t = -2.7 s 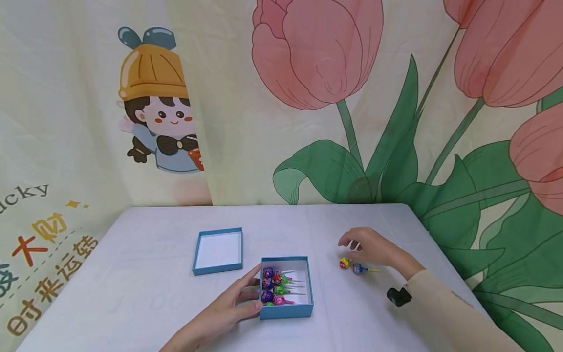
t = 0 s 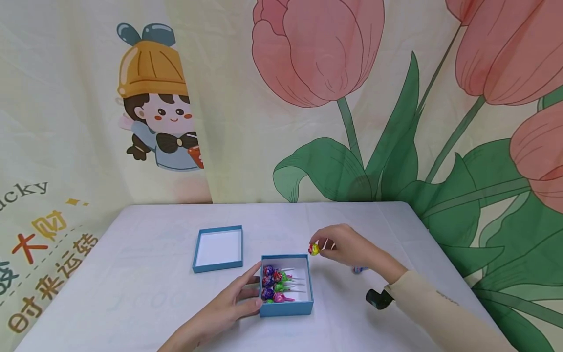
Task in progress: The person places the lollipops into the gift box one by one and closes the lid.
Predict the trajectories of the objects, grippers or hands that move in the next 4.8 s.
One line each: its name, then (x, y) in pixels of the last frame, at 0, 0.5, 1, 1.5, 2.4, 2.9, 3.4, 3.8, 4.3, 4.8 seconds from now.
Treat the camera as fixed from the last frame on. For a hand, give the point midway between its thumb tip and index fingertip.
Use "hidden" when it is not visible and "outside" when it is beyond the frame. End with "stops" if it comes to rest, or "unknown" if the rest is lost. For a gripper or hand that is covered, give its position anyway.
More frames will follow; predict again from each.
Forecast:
yellow and red lollipop: (314, 249) (293, 253) (282, 263) (280, 273) (281, 284) stops
right hand: (300, 249) (279, 253) (269, 262) (267, 271) (266, 281) (267, 284) (272, 277) (292, 261) (323, 257) (342, 260)

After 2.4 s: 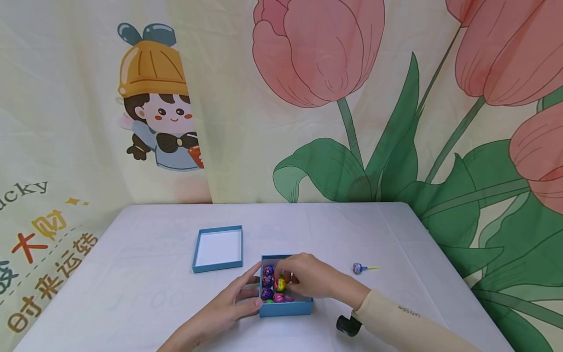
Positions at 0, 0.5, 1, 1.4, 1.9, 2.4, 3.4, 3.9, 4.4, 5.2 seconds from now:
blue lollipop with yellow stick: (358, 268) (358, 268) (358, 268) (358, 268) (358, 268) (358, 268) (358, 267) (356, 266) (336, 261) (299, 261)
right hand: (266, 281) (267, 283) (271, 277) (292, 261) (322, 257) (342, 260) (342, 266) (340, 266) (320, 262) (283, 260)

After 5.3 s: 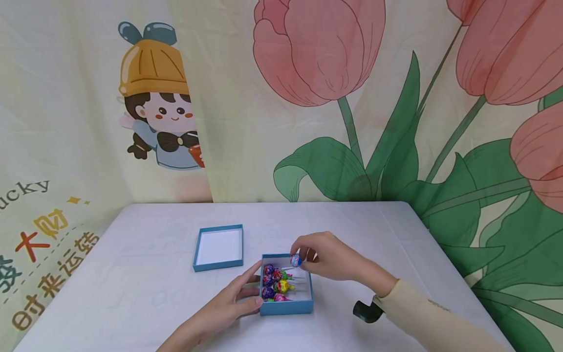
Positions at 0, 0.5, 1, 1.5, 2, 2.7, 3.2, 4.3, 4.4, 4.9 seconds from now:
blue lollipop with yellow stick: (296, 260) (283, 270) (282, 284) (282, 291) (282, 294) (285, 295) stops
right hand: (282, 260) (269, 269) (267, 282) (268, 290) (269, 291) (271, 293) (275, 279) (234, 229) (231, 231) (226, 240)

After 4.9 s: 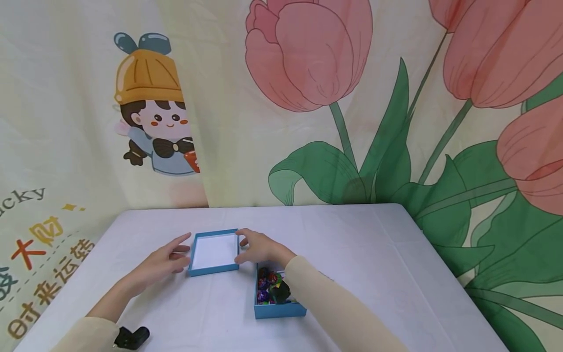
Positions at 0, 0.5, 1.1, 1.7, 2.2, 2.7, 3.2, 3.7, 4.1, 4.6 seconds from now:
blue gift box lid: (215, 251) (214, 251) (225, 239) (255, 227) (280, 227) stops
left hand: (181, 245) (185, 248) (194, 239) (223, 227) (245, 226) (245, 222) (245, 218) (246, 222) (247, 224) (248, 229)
right hand: (222, 245) (222, 245) (233, 234) (263, 224) (286, 225) (288, 221) (290, 217) (288, 218) (288, 220) (288, 226)

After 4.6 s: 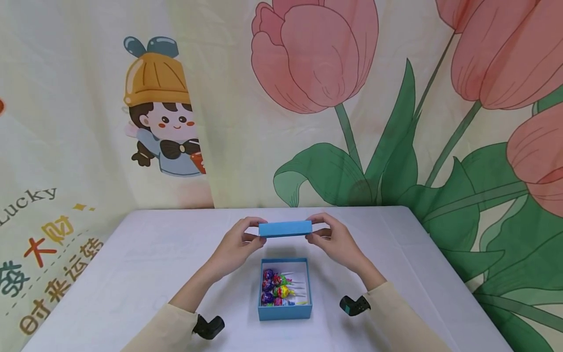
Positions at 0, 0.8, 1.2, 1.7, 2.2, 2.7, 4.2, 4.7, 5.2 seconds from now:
blue gift box lid: (285, 229) (285, 232) (285, 235) (285, 242) (285, 246) (284, 251) (286, 273) (285, 278) (285, 281)
left hand: (253, 230) (254, 233) (253, 235) (253, 242) (253, 244) (251, 248) (247, 267) (246, 271) (247, 274)
right hand: (292, 227) (292, 229) (292, 231) (292, 239) (294, 244) (292, 249) (294, 271) (294, 276) (294, 278)

